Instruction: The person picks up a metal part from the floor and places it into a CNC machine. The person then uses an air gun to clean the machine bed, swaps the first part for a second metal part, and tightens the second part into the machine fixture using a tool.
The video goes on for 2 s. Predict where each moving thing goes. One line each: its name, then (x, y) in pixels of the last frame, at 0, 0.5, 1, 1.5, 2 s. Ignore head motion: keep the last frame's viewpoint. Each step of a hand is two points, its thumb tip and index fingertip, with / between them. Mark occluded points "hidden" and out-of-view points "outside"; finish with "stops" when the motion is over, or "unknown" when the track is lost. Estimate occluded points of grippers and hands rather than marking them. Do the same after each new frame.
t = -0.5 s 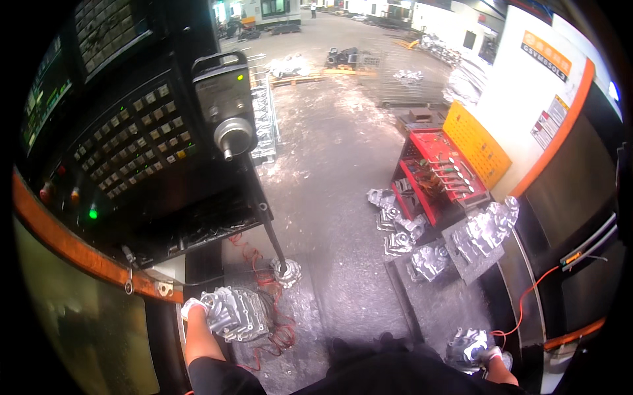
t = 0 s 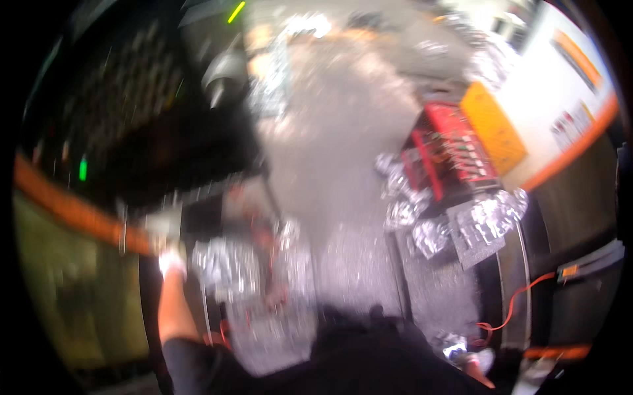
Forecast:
silver cast metal housing: (451, 349) (453, 325) (453, 323) (453, 334) (452, 305)
left hand: (185, 245)/(181, 246) (195, 271)/(200, 261) (181, 250)/(185, 255) (200, 261)/(197, 269) (203, 264)/(201, 263)
right hand: (458, 355)/(457, 356) (462, 337)/(461, 338) (460, 339)/(459, 341) (459, 341)/(458, 341) (464, 305)/(470, 304)

